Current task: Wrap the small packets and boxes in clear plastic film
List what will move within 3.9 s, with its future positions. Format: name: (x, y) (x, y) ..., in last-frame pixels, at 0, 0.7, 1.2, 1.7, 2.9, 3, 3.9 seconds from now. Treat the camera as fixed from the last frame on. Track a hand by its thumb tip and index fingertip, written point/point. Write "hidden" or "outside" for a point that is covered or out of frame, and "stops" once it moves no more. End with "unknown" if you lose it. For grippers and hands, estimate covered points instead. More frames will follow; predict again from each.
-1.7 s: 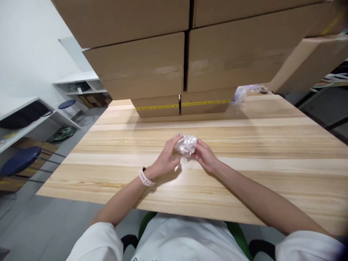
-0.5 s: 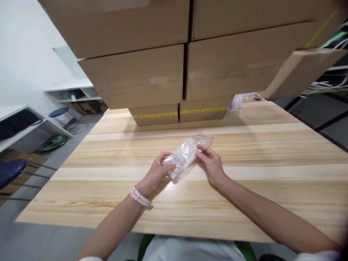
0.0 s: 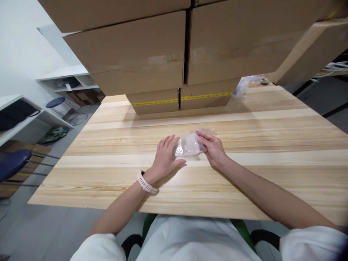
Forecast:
clear plastic film sheet: (189, 145) (193, 150) (199, 157) (194, 170) (200, 172) (207, 170) (213, 173)
left hand: (183, 158)/(181, 141) (158, 136)/(153, 141) (174, 148)/(171, 143) (179, 150)/(174, 141) (179, 153)/(177, 144) (178, 152)/(174, 145) (170, 156)/(177, 145)
right hand: (196, 139)/(196, 133) (235, 153)/(234, 147) (195, 152)/(199, 149) (176, 157)/(181, 152) (205, 130)/(208, 135) (213, 133)/(218, 138) (240, 117)/(245, 124)

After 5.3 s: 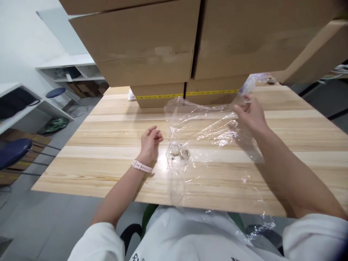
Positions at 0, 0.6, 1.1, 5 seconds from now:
clear plastic film sheet: (215, 159) (206, 166) (206, 166) hidden
left hand: (159, 130)/(157, 128) (170, 163)/(179, 144) (170, 155)/(175, 144) (138, 98)/(133, 92)
right hand: (233, 105)/(240, 97) (183, 163)/(178, 145) (189, 159)/(184, 141) (174, 141)/(172, 143)

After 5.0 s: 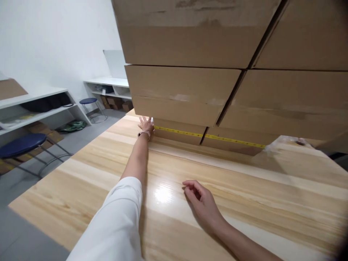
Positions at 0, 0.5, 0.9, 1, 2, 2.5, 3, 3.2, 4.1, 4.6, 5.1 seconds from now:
clear plastic film sheet: (152, 121) (148, 136) (146, 157) (154, 168) (198, 219) (189, 197) (196, 198) (223, 203) (215, 201) (223, 242) (228, 234)
small pale printed packet: hidden hidden hidden hidden hidden hidden hidden (194, 196) (190, 193) (190, 193) (189, 220)
small dark brown packet: hidden hidden hidden hidden hidden hidden hidden (215, 200) (212, 197) (212, 197) (212, 234)
left hand: (157, 124)/(153, 118) (153, 126)/(152, 125) (141, 170)/(146, 165) (148, 183)/(155, 177) (192, 197)/(187, 175) (157, 164)/(149, 156) (190, 197)/(184, 170) (188, 203)/(187, 175) (180, 174)/(181, 178) (183, 235)/(178, 233) (192, 239)/(201, 223)
right hand: (185, 188)/(182, 188) (186, 188)/(181, 191) (186, 186)/(181, 183) (188, 184)/(183, 178) (218, 235)/(214, 238) (229, 214)/(222, 203) (227, 215)/(225, 212) (273, 224)/(280, 221) (240, 193)/(239, 197) outside (222, 259)/(216, 228)

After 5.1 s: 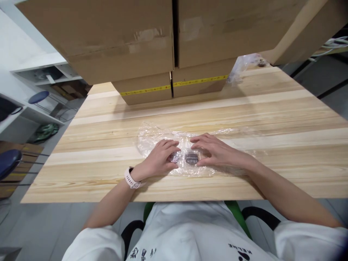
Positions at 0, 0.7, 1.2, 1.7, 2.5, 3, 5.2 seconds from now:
clear plastic film sheet: (190, 147) (190, 147) (190, 147) (190, 147) (200, 129) (195, 146) (243, 76)
small pale printed packet: (174, 156) (172, 155) (162, 143) (182, 164) (167, 143) (172, 145) hidden
small dark brown packet: (191, 157) (194, 168) (191, 162) (187, 154) (176, 152) (177, 155) hidden
left hand: (177, 164)/(181, 153) (175, 156)/(172, 160) (167, 147)/(167, 145) (190, 174)/(190, 169) (174, 146)/(171, 139) (179, 151)/(177, 143) (117, 98)/(105, 92)
right hand: (196, 165)/(191, 152) (200, 180)/(196, 171) (191, 167)/(186, 151) (192, 156)/(183, 145) (203, 141)/(197, 137) (193, 158)/(188, 160) (218, 113)/(221, 110)

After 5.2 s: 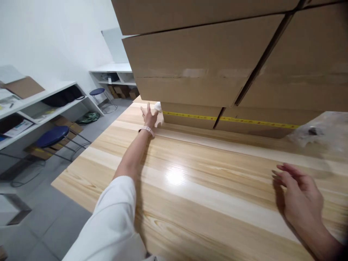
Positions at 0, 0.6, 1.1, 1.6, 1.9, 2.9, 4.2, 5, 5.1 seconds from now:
clear plastic film sheet: (158, 112) (159, 124) (161, 136) (232, 193) (234, 203) (215, 229) (212, 225) (211, 202) (212, 210)

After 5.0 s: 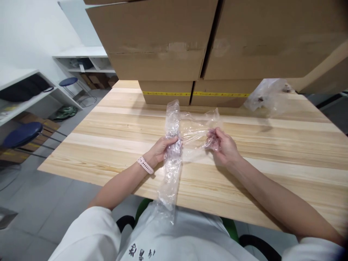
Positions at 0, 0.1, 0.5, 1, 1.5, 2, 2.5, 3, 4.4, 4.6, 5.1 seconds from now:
clear plastic film sheet: (181, 149) (179, 150) (193, 152) (197, 138) (193, 143) (192, 142) (193, 137) (192, 138) (189, 145) stops
small silvery printed packet: hidden hidden hidden (172, 136) (170, 133) (173, 137) (172, 144) (173, 147) (157, 122) (164, 130) (178, 144)
small purple and white packet: hidden hidden hidden (180, 151) (179, 149) (178, 151) (187, 150) (187, 153) (198, 143) (202, 135) (186, 150)
left hand: (180, 138)/(179, 139) (177, 134)/(179, 138) (190, 159)/(194, 140) (175, 142)/(174, 133) (166, 134)/(164, 119) (169, 135)/(176, 130) (165, 142)/(171, 144) (166, 143)/(170, 146) (157, 124)/(156, 120) (165, 130)/(163, 125) (185, 149)/(184, 142)
right hand: (213, 125)/(210, 131) (212, 124)/(208, 130) (216, 129)/(203, 141) (248, 105)/(239, 110) (192, 145)/(193, 145) (190, 154)/(185, 149) (196, 173)/(196, 179) (193, 153)/(188, 153) (199, 145)/(193, 139) (199, 143)/(195, 132) (184, 156)/(181, 139)

